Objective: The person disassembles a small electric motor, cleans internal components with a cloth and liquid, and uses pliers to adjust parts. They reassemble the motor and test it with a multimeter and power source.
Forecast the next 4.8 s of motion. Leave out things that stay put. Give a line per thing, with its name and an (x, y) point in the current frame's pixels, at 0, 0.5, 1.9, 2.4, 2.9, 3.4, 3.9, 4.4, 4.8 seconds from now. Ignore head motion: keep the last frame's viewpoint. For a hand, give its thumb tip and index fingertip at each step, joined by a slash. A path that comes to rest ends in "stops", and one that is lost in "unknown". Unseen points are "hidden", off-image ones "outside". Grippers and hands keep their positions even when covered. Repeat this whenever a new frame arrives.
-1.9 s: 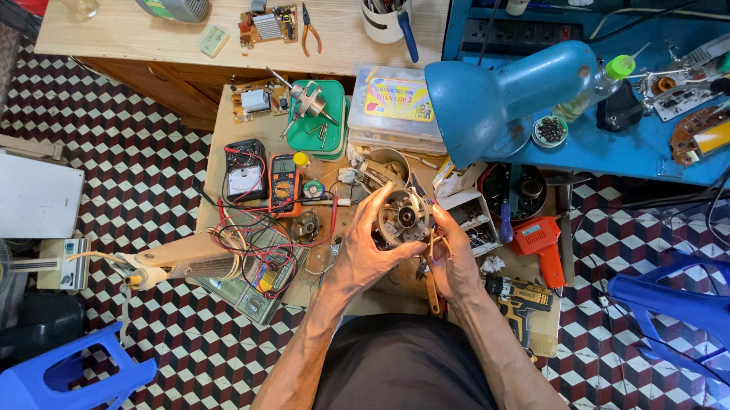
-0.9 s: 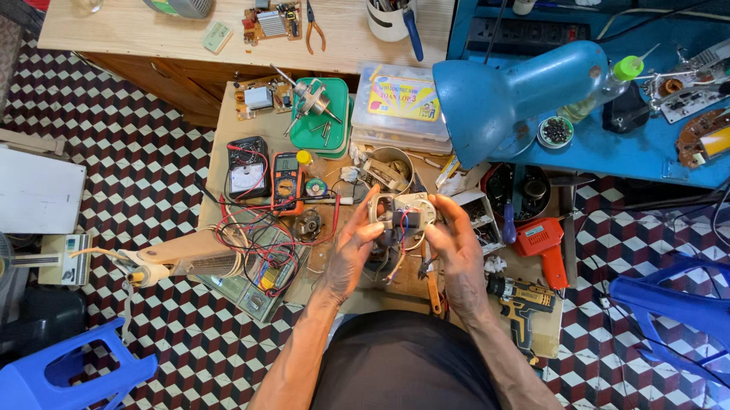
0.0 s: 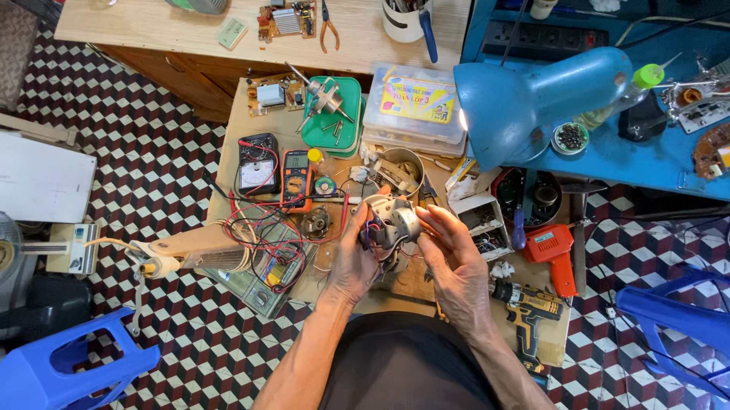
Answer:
round metal motor end housing with wires: (389, 224) (382, 228) (371, 212) (368, 206) (368, 210) (373, 208) (434, 221) (432, 212) (440, 202)
left hand: (361, 206)/(385, 190) (355, 206)/(379, 185) (348, 204)/(381, 193) (339, 204)/(378, 192) (341, 200)/(378, 188) (387, 218)/(369, 157) (383, 232)/(363, 175) (433, 253)/(397, 184) (429, 216)/(413, 179)
right hand: (425, 243)/(432, 209) (432, 239)/(421, 221) (442, 232)/(427, 216) (433, 241)/(420, 225) (435, 238)/(419, 224) (423, 199)/(386, 204) (454, 210)/(428, 205) (447, 214)/(426, 205) (457, 203)/(438, 198)

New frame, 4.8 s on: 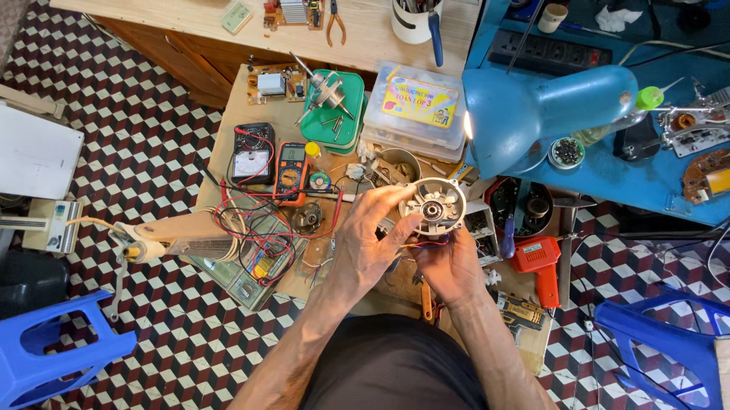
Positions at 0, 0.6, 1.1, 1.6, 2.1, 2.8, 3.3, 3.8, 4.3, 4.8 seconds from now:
round metal motor end housing with wires: (432, 208) (433, 190) (440, 190) (436, 195) (444, 201) (441, 199) (429, 196) (426, 195) (422, 197) (416, 204)
left hand: (422, 223)/(408, 186) (439, 216)/(436, 183) (448, 216)/(426, 167) (440, 226)/(423, 176) (444, 232)/(433, 188) (445, 228)/(427, 167) (436, 216)/(410, 160) (433, 217)/(405, 161) (430, 226)/(403, 163) (423, 241)/(390, 165)
right hand: (448, 210)/(431, 204) (454, 194)/(439, 185) (458, 193)/(436, 182) (463, 180)/(430, 167) (469, 184)/(429, 169) (453, 203)/(414, 182) (436, 204)/(421, 195) (442, 201)/(426, 191) (445, 194)/(426, 186) (445, 191)/(428, 179)

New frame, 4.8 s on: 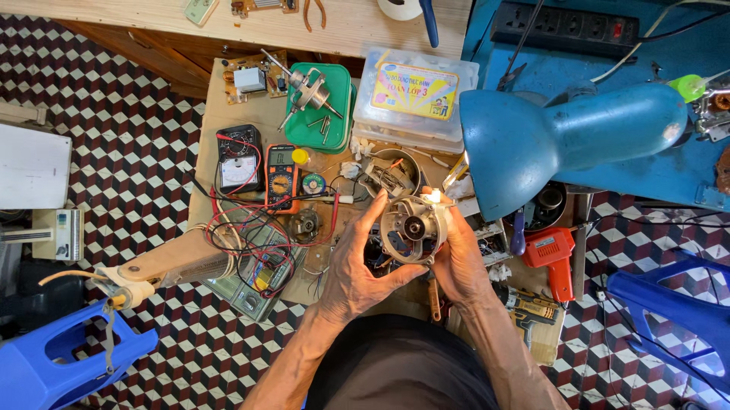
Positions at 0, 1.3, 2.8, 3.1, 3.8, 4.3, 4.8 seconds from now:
round metal motor end housing with wires: (414, 229) (385, 240) (319, 230) (317, 224) (328, 207) (331, 212) (334, 214)
yellow and black cordless drill: (527, 310) (527, 310) (546, 322) (592, 352) (521, 361) (473, 341) (452, 328)
left hand: (422, 275)/(381, 194) (336, 223)/(376, 223) (279, 225)/(323, 212) (274, 224)/(306, 210) (290, 207)/(311, 184) (284, 201)/(316, 183) (289, 194)/(333, 192)
right hand: (446, 210)/(427, 192) (406, 251)/(416, 227) (524, 338)/(546, 328) (543, 347)/(554, 335) (484, 340)/(496, 307) (445, 332)/(452, 316) (428, 322)/(436, 304)

